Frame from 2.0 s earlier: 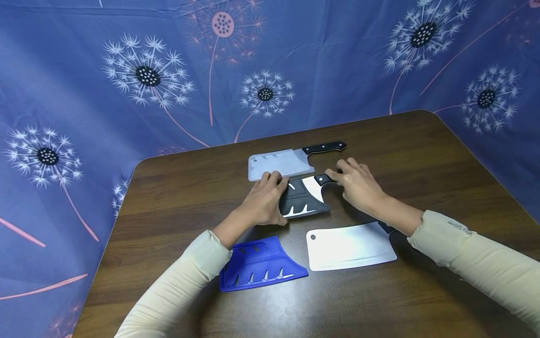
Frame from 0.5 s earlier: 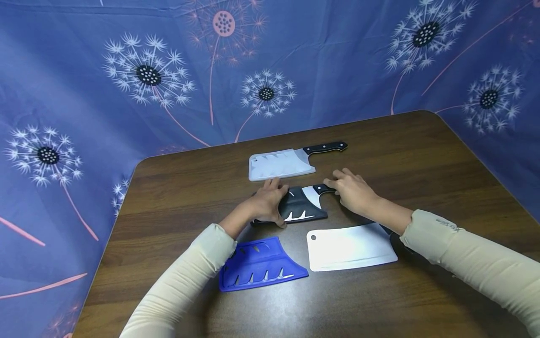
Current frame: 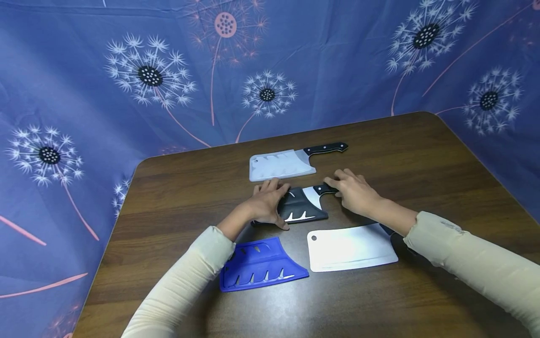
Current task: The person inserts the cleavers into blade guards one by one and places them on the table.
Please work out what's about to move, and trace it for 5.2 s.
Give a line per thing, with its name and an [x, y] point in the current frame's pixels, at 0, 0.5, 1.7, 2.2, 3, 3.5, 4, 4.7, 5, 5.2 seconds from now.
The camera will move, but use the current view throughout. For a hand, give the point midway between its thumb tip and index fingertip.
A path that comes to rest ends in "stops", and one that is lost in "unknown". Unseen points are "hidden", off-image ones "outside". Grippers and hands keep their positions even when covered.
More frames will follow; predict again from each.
blue blade guard: [261, 265] [261, 265] [261, 265] [261, 265] [263, 264] [263, 259] [262, 241] [261, 229] stops
large steel cleaver with black handle: [364, 246] [364, 246] [364, 246] [364, 246] [365, 243] [365, 240] [363, 221] [363, 208] stops
left hand: [295, 207] [294, 206] [271, 245] [270, 258] [270, 267] [269, 262] [268, 242] [265, 229] stops
right hand: [339, 187] [349, 188] [384, 215] [394, 222] [402, 225] [404, 220] [413, 207] [420, 195] stops

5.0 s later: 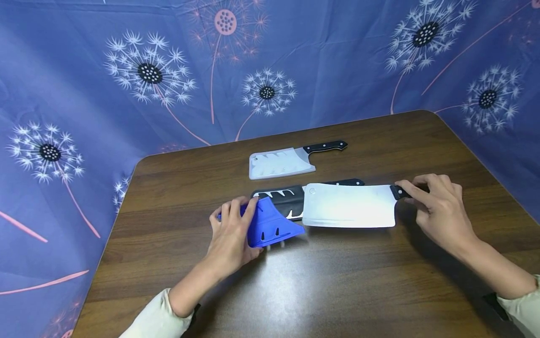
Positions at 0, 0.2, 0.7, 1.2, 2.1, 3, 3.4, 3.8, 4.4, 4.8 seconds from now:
blue blade guard: [260, 225] [260, 224] [260, 225] [261, 224] [265, 229] [269, 233] [269, 228] [288, 228] [290, 225] [290, 229]
large steel cleaver with black handle: [361, 206] [360, 206] [360, 206] [361, 207] [348, 217] [340, 221] [336, 217] [316, 222] [307, 221] [307, 225]
left hand: [264, 226] [264, 225] [264, 225] [267, 225] [273, 228] [282, 234] [282, 228] [301, 228] stops
right hand: [418, 193] [416, 195] [417, 194] [419, 196] [401, 202] [386, 195] [386, 198] [364, 203] [352, 203] [350, 208]

